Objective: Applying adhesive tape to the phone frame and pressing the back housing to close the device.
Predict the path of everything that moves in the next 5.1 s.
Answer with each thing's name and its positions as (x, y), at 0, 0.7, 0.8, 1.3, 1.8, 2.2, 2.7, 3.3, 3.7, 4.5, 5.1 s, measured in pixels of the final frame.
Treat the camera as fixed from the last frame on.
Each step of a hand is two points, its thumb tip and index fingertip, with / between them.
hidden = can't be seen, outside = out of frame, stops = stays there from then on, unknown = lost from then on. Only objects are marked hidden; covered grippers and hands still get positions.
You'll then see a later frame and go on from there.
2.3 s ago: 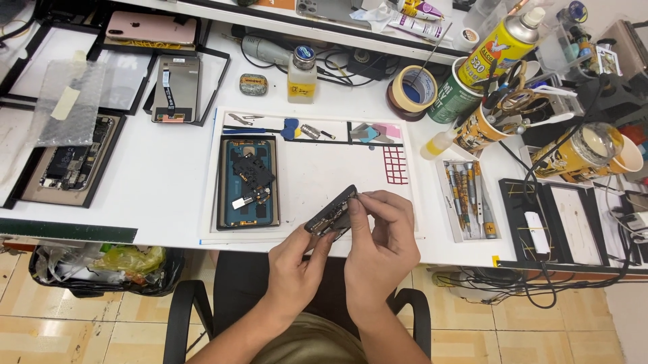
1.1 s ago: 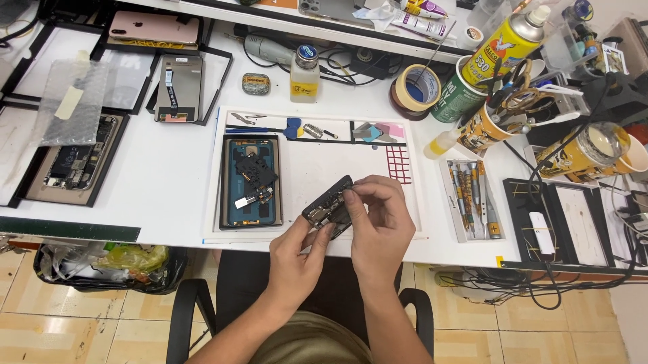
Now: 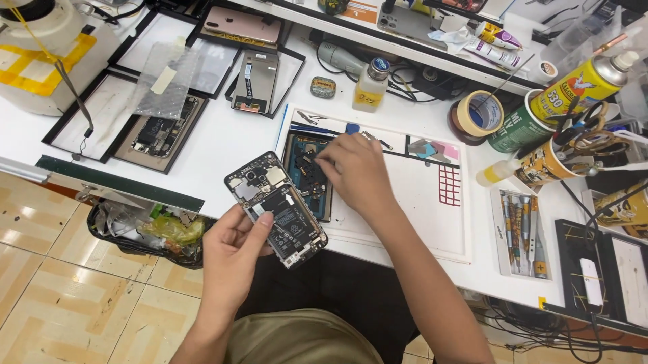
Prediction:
opened smartphone: (275, 209) (394, 190) (397, 193) (396, 195) (396, 198) (392, 195) (393, 198) (414, 200) (410, 204) (403, 214) (401, 234)
black tray with teal back housing: (307, 177) (307, 177) (307, 177) (307, 177) (307, 177) (307, 177) (307, 177) (307, 177) (306, 175) (248, 162) (245, 162)
left hand: (269, 217)/(266, 228) (388, 207)/(388, 180) (387, 212)/(388, 183) (386, 219)/(389, 184) (386, 220)/(390, 186) (384, 215)/(386, 182) (384, 218)/(385, 184) (344, 201)/(319, 158) (331, 209)/(307, 148) (319, 215)/(313, 159) (362, 236)/(391, 203)
right hand: (319, 162)/(322, 160) (420, 224)/(419, 206) (431, 215)/(432, 201) (399, 180)/(398, 179) (400, 182)/(400, 182) (424, 204)/(426, 187) (403, 237)/(426, 198) (440, 222)/(404, 200) (430, 230)/(403, 202) (436, 215)/(396, 225) (429, 222)/(402, 235)

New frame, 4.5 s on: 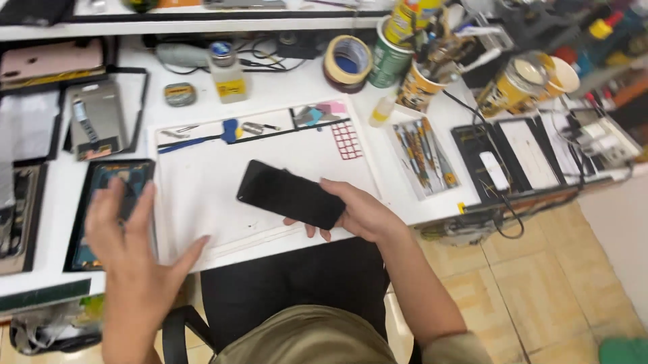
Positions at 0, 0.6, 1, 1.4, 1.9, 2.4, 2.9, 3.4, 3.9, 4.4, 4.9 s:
opened smartphone: (291, 194) (295, 215) (295, 206) (339, 183) (318, 204) (281, 186) (275, 185) stops
cream masking tape roll: (348, 59) (348, 59) (348, 59) (348, 59) (348, 59) (348, 59) (346, 56) (348, 42) (357, 18) (284, 64) outside
amber Kapton tape roll: (345, 75) (345, 75) (345, 75) (345, 75) (345, 75) (345, 75) (345, 75) (335, 60) (354, 28) (269, 75) (228, 95)
left hand: (202, 237)/(149, 189) (264, 233)/(263, 193) (266, 229)/(259, 179) (273, 194)/(239, 134) (294, 208)/(299, 195) (265, 180)/(258, 161) (258, 174)/(241, 163) (253, 202)/(244, 173) (266, 147)/(266, 114) (252, 75)/(250, 61) (244, 82)/(220, 72)
right hand: (317, 182)/(289, 208) (313, 192)/(299, 214) (299, 191)/(291, 189) (322, 181)/(297, 179) (300, 201)/(279, 217) (321, 169)/(305, 176) (326, 85)/(340, 61) (344, 68)/(342, 58) (348, 52)/(348, 40) (293, 103)/(289, 88) (339, 10)/(349, 11)

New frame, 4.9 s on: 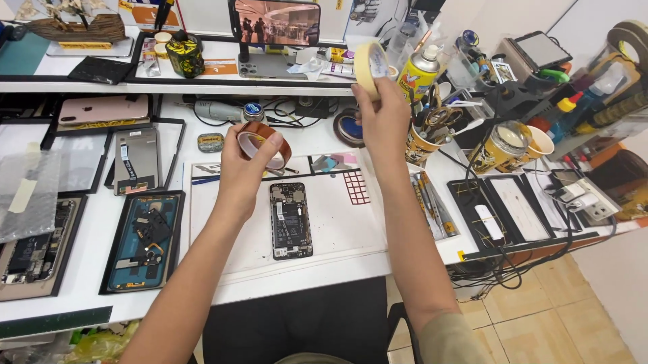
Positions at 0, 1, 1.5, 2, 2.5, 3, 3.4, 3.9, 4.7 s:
cream masking tape roll: (372, 69) (354, 128) stops
amber Kapton tape roll: (264, 146) (279, 145) (322, 152) (323, 159) (320, 165) (323, 162) stops
left hand: (280, 136)/(258, 127) (267, 133)/(277, 134) (307, 162)/(314, 144) (310, 169)/(314, 143) (310, 170)/(312, 164) (309, 167)/(309, 161) (311, 164)/(309, 155) (303, 163)/(302, 155) (303, 159)/(300, 136)
right hand: (356, 87)/(363, 87) (306, 141)/(304, 113) (331, 151)/(314, 122) (333, 138)/(313, 125) (328, 138)/(312, 132) (332, 135)/(319, 131) (335, 133)/(323, 130) (328, 134)/(317, 129) (326, 136)/(313, 132)

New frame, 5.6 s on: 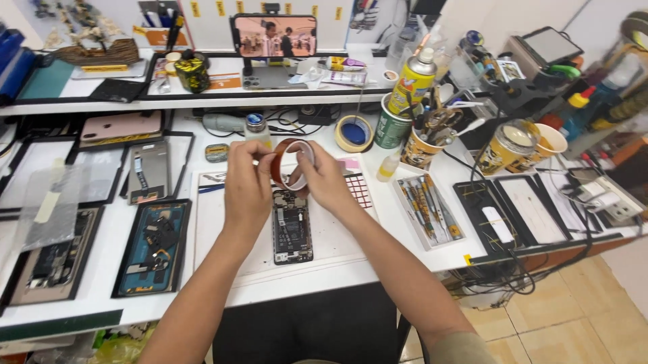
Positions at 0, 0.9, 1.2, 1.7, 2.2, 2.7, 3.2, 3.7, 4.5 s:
amber Kapton tape roll: (292, 165) (273, 169) (252, 168) (249, 178) (251, 183) (258, 194) (262, 199) (267, 205) (265, 203)
metal scissors: (439, 121) (439, 121) (439, 121) (450, 114) (381, 232) (368, 216) (338, 197) (330, 195) (349, 183)
small yellow piece of tape: hidden hidden hidden hidden hidden hidden hidden (284, 173) (277, 161)
left hand: (269, 152)/(266, 151) (232, 146)/(232, 145) (215, 139)/(216, 138) (224, 139)/(230, 139) (234, 145)/(237, 144) (258, 157)/(259, 153) (268, 163)/(271, 160) (275, 170)/(278, 167) (273, 161)/(270, 156)
right hand: (303, 151)/(290, 148) (282, 173)/(271, 183) (360, 134)/(351, 127) (461, 108)/(462, 100) (408, 236)/(393, 248) (365, 252)/(354, 219) (353, 224)/(335, 199) (347, 215)/(333, 196) (368, 201)/(352, 180)

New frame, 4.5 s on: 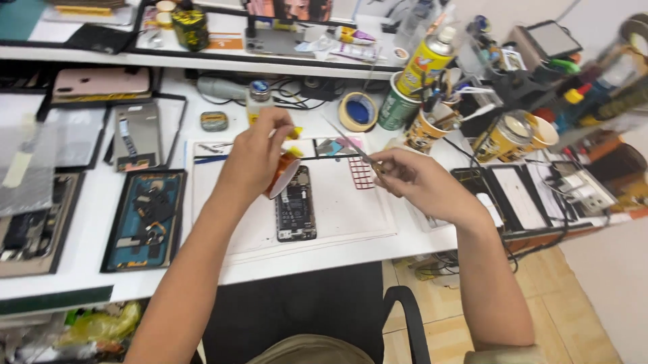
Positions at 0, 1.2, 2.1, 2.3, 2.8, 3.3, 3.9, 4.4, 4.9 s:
amber Kapton tape roll: (283, 176) (296, 184) (354, 106) (364, 106) stops
metal scissors: (369, 160) (455, 112) stops
small yellow piece of tape: (296, 131) (283, 122) (279, 128) (287, 132) (298, 134) (286, 138) (320, 216) (318, 216) (324, 193)
metal tweezers with orange end: hidden hidden hidden hidden (436, 186) (493, 218) (396, 262) (393, 258) (387, 199)
left hand: (292, 131)/(288, 126) (273, 116)/(276, 118) (276, 119)/(274, 118) (287, 126)/(286, 126) (300, 136)/(295, 133) (298, 143)/(294, 142) (345, 228)/(335, 221) (339, 224)/(331, 219) (303, 191)/(305, 174)
right hand: (387, 179)/(371, 157) (319, 173)/(309, 166) (360, 114)/(358, 100) (376, 158)/(375, 145) (437, 193)/(444, 184) (481, 203)/(475, 199) (396, 260)/(389, 249) (391, 258)/(382, 244) (384, 193)/(370, 191)

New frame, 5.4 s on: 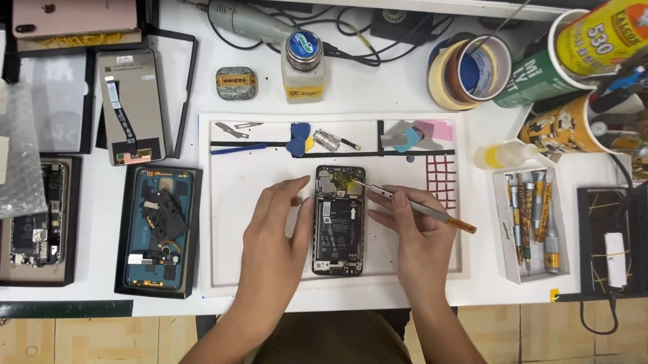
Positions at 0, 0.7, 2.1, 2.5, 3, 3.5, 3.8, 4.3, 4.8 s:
small yellow piece of tape: (345, 181) (346, 181) (345, 182) (345, 182) (345, 182) (345, 182) (345, 182) (345, 182) (332, 179)
metal tweezers with orange end: (417, 207) (415, 200) (481, 239) (592, 301) (553, 246) stops
left hand: (309, 208)/(309, 182) (356, 206)/(344, 169) (384, 236)/(356, 195) (320, 296)/(323, 265) (332, 320)/(331, 301) (340, 327)/(346, 311) (343, 331)/(347, 316) (298, 316)/(297, 310) (256, 330)/(245, 323)
right hand: (396, 194)/(391, 192) (394, 187)/(386, 185) (484, 234)/(461, 229) (571, 289)/(590, 338) (573, 274)/(573, 289) (547, 283)/(554, 269) (562, 282)/(567, 262) (459, 319)/(484, 301) (326, 295)/(369, 239)

